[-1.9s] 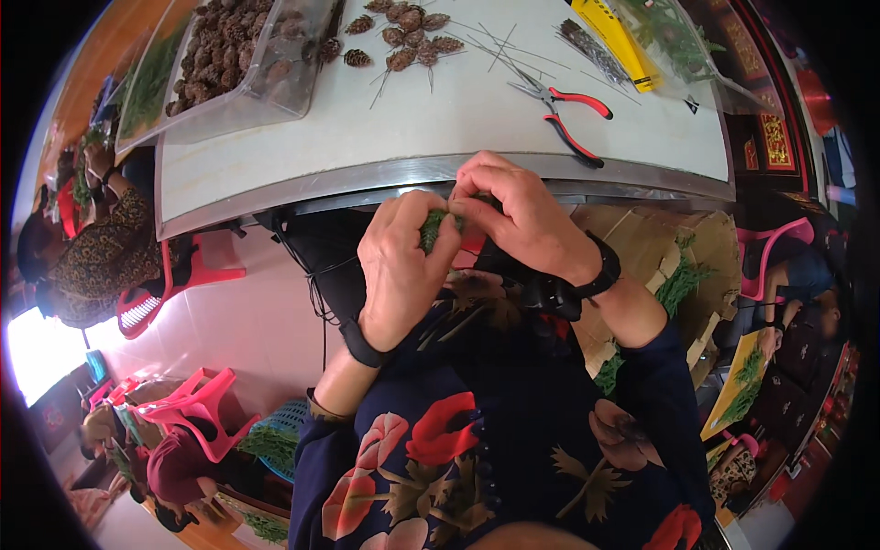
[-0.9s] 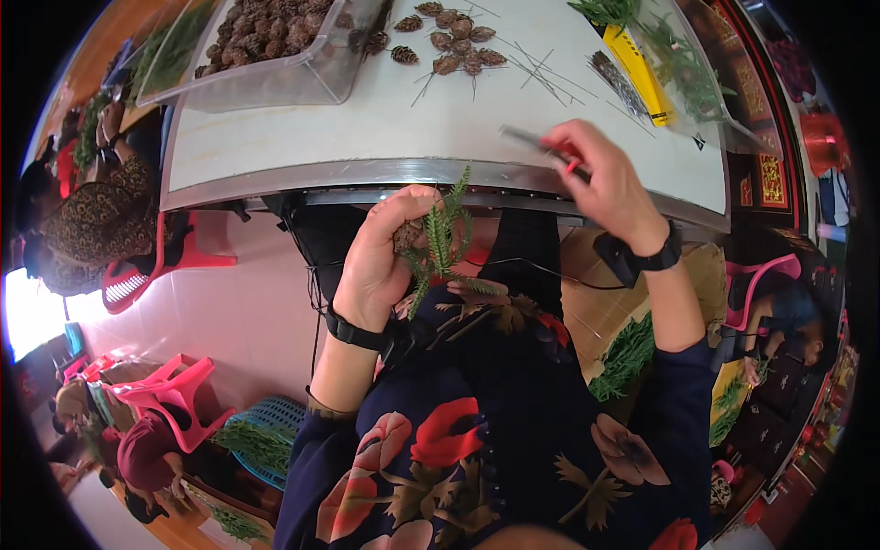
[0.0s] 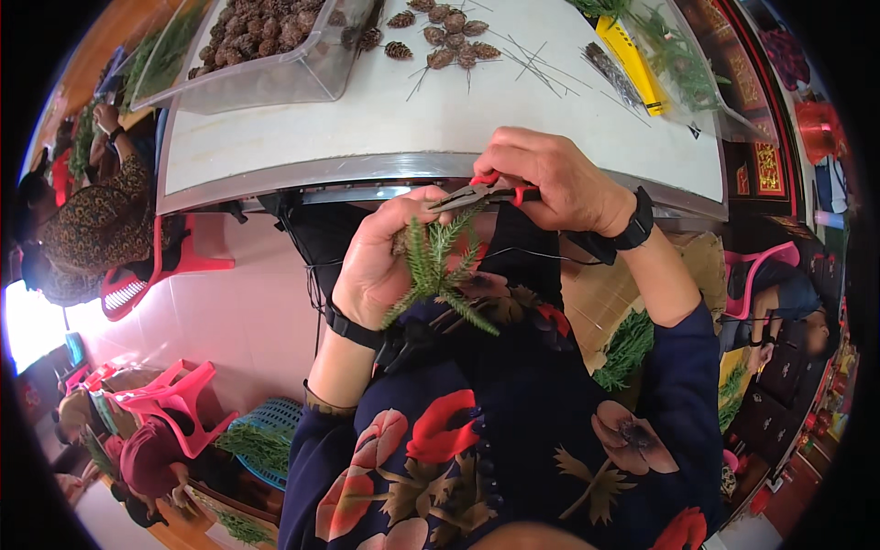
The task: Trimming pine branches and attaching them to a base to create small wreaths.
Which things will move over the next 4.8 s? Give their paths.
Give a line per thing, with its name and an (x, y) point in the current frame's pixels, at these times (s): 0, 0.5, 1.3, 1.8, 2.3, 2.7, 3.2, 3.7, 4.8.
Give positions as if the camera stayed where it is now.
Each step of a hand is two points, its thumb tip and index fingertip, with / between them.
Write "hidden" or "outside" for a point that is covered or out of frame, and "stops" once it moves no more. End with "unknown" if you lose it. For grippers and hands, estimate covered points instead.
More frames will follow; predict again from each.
red-handled needle-nose pliers: (487, 192) (493, 191) (493, 193) (498, 189) (496, 195) (503, 184) (504, 195) (496, 188) (492, 203)
small pine wreath with pine cone: (435, 256) (435, 229) (437, 234) (435, 245) (434, 255) (434, 238) (434, 270) (445, 219) (434, 206)
left hand: (423, 206)/(444, 200) (430, 201)/(434, 200) (433, 205)/(439, 201) (428, 208)/(436, 206) (431, 217)/(442, 207) (428, 205)/(435, 197) (435, 222)/(451, 220) (429, 192)/(440, 187) (422, 185)/(425, 175)
right hand: (516, 191)/(484, 175) (521, 203)/(500, 173) (518, 208)/(506, 189) (514, 188)/(499, 167) (514, 200)/(501, 182) (520, 200)/(508, 173) (516, 182)/(497, 163) (512, 202)/(513, 186) (490, 242)/(501, 215)

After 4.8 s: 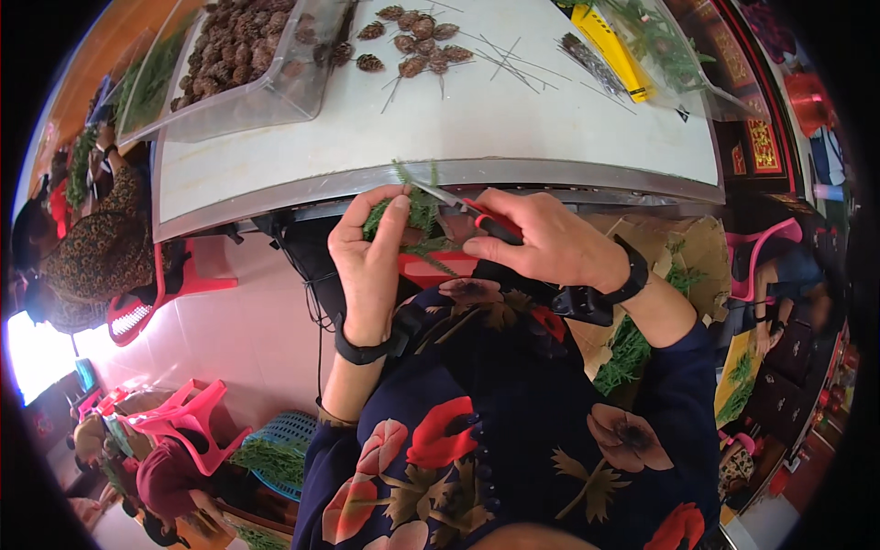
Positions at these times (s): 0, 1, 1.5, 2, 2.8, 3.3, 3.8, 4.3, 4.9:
red-handled needle-nose pliers: (470, 210) (479, 209) (478, 209) (477, 209) (485, 196) (487, 180) (468, 212) (460, 217) (453, 218)
left hand: (401, 198)/(404, 187) (407, 203)/(421, 188) (412, 202)/(421, 187) (412, 203)/(420, 186) (413, 208)/(430, 193) (404, 206)/(417, 188) (402, 217)/(415, 202) (395, 219)/(409, 208) (392, 215)/(404, 206)
right hand: (473, 250)/(485, 220) (482, 246)/(481, 216) (482, 244)/(477, 212) (479, 241)/(473, 211) (497, 220)/(491, 185) (512, 203)/(498, 153) (473, 254)/(456, 213) (472, 258)/(455, 216) (464, 247)/(459, 208)

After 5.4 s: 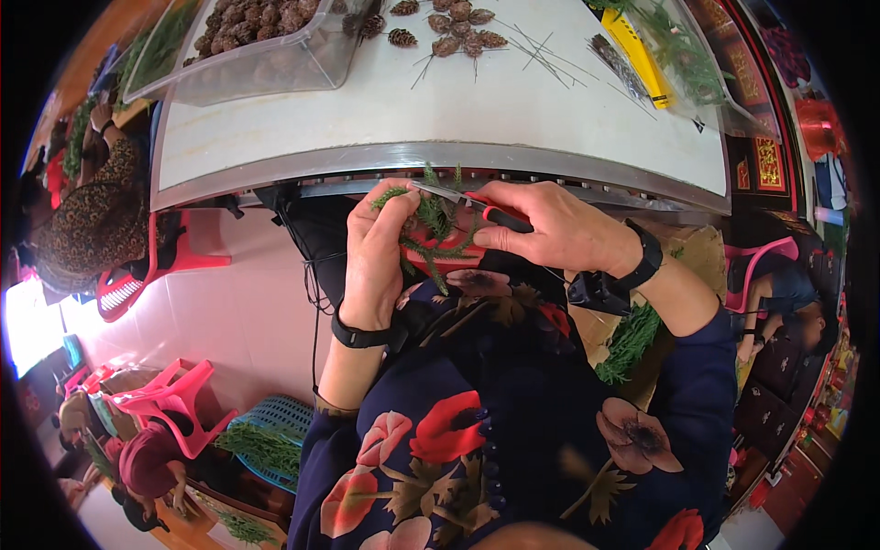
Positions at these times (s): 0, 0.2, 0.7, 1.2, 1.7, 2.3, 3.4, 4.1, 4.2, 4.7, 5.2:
red-handled needle-nose pliers: (474, 205) (472, 204) (494, 197) (522, 190) (530, 201) (525, 184) (749, 111) (666, 111) (618, 113) (591, 97) (599, 102)
small pine wreath with pine cone: (430, 220) (428, 221) (445, 216) (458, 205) (448, 229) (460, 201) (665, 38) hidden hidden hidden hidden
left hand: (409, 196)/(421, 191) (409, 196)/(418, 187) (429, 198)/(442, 176) (446, 200)/(457, 180) (423, 208)/(457, 194) (447, 195)/(455, 176) (433, 119)/(429, 102) (432, 108)/(426, 109) (432, 108)/(426, 108) (436, 104)/(429, 107) (434, 109)/(433, 111)
right hand: (483, 239)/(475, 204) (485, 239)/(480, 202) (501, 231)/(498, 199) (517, 224)/(522, 195) (521, 243)/(504, 192) (518, 224)/(514, 188) (704, 110)/(696, 102) (638, 130)/(646, 104) (600, 139)/(619, 116) (577, 133)/(595, 95) outside

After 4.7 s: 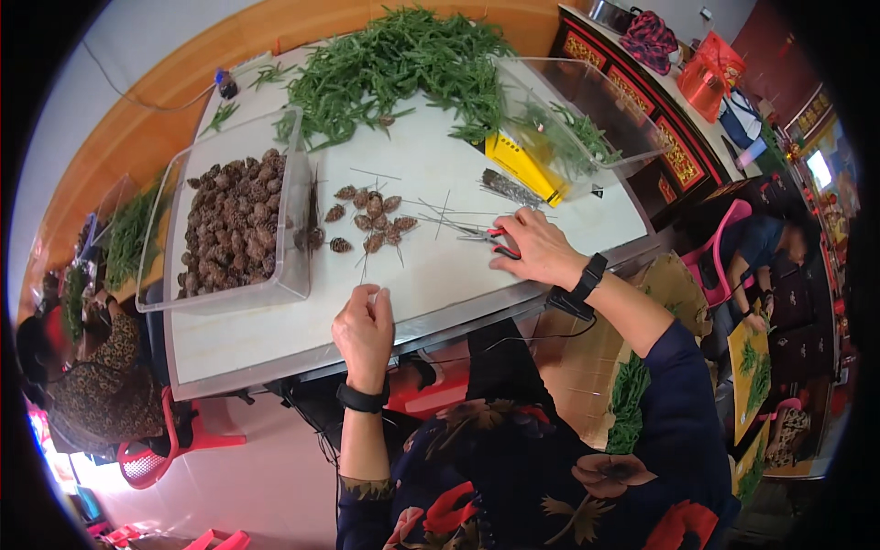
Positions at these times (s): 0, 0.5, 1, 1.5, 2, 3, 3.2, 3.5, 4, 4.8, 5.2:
handful of green pine sprigs: hidden (452, 48) (452, 48) (431, 54) (436, 151) (467, 159) stops
wired pine cone: hidden hidden hidden hidden hidden hidden (396, 232) (401, 228) (413, 254) (496, 289) (501, 284)
left hand: (381, 293)/(377, 295) (381, 298)/(380, 300) (382, 310)/(376, 304) (382, 308)/(374, 302) (383, 294)/(375, 294) (400, 289)/(393, 294) (401, 291)/(394, 294) (399, 291)/(390, 293) (395, 291)/(387, 295) (402, 191)/(389, 186) (393, 177)/(381, 171)
right hand: (497, 267)/(500, 226) (450, 124)/(451, 80) (415, 84)/(426, 40) (432, 52)/(432, 22) (437, 106)/(439, 68) (459, 266)/(457, 258) (417, 230)/(396, 219) (413, 234)/(394, 219) (420, 255)/(410, 249) (493, 302)/(486, 284) (498, 296)/(493, 276)

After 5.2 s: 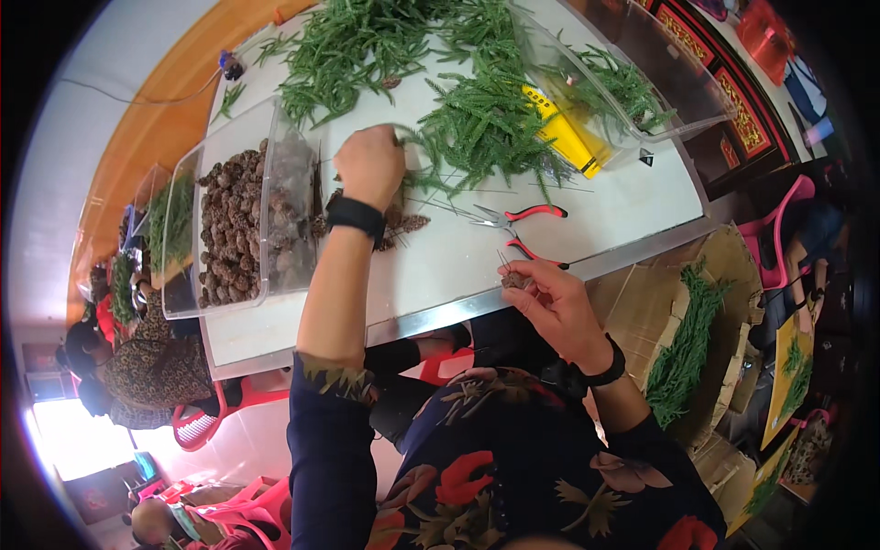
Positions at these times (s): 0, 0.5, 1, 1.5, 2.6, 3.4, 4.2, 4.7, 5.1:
wired pine cone: (514, 280) (467, 268) (379, 304) (379, 314) (405, 299) (403, 307) (391, 299) (397, 302) (413, 311)
green pine branch ring: (424, 158) (375, 210) (349, 309) (359, 332) (359, 319) (357, 315) (365, 307) stops
left hand: (400, 149)/(386, 142) (343, 209)/(332, 206) (331, 308)/(326, 305) (343, 324)/(348, 317) (338, 326)/(333, 312) (367, 335)/(337, 295) (340, 317)/(341, 293) (348, 316)/(342, 302) (338, 313)/(338, 303)
right hand: (509, 295)/(506, 270) (457, 288)/(455, 259) (372, 325)/(369, 312) (375, 320)/(369, 317) (404, 298)/(393, 291) (401, 318)/(389, 306) (389, 314)/(379, 302) (393, 311)/(381, 297) (410, 320)/(396, 307)

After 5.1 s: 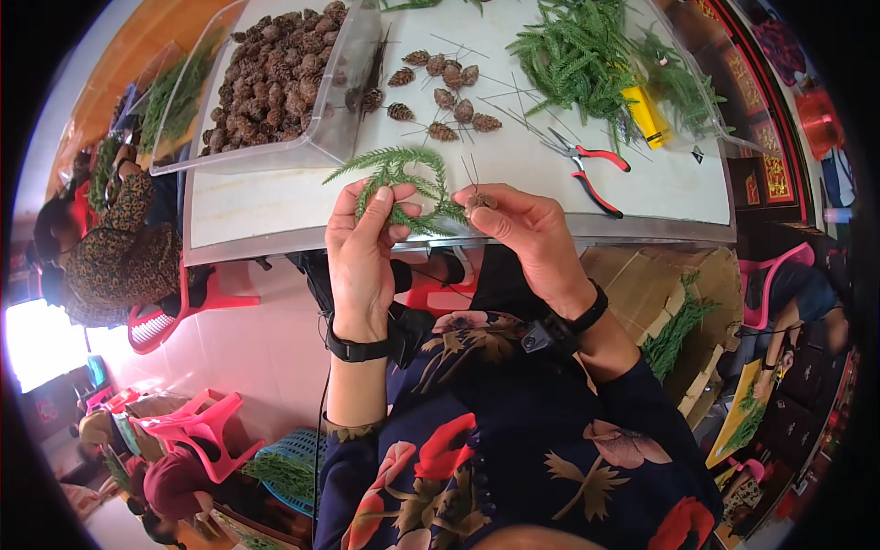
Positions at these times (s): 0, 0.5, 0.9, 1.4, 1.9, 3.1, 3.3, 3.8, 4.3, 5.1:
wired pine cone: (480, 205) (500, 195) (494, 179) (526, 167) (470, 197) (489, 231) (466, 228) (450, 228) (470, 236) (469, 215)
green pine branch ring: (408, 188) (425, 188) (442, 181) (432, 174) (432, 182) (418, 204) (416, 207) (410, 207) (429, 227) (415, 212)
left hand: (382, 189)/(382, 180) (389, 189)/(403, 180) (379, 187)/(415, 179) (422, 216)/(410, 189) (425, 221)/(400, 183) (381, 219)/(383, 201) (373, 226)/(375, 208) (356, 218)/(354, 190) (419, 225)/(420, 201) (400, 220)/(388, 213)
right hand: (478, 212)/(458, 196) (496, 198)/(475, 180) (494, 183)/(471, 171) (514, 185)/(504, 152) (466, 215)/(452, 182) (487, 248)/(480, 218) (465, 247)/(453, 218) (453, 252)/(441, 225) (475, 250)/(460, 226) (474, 220)/(475, 204)

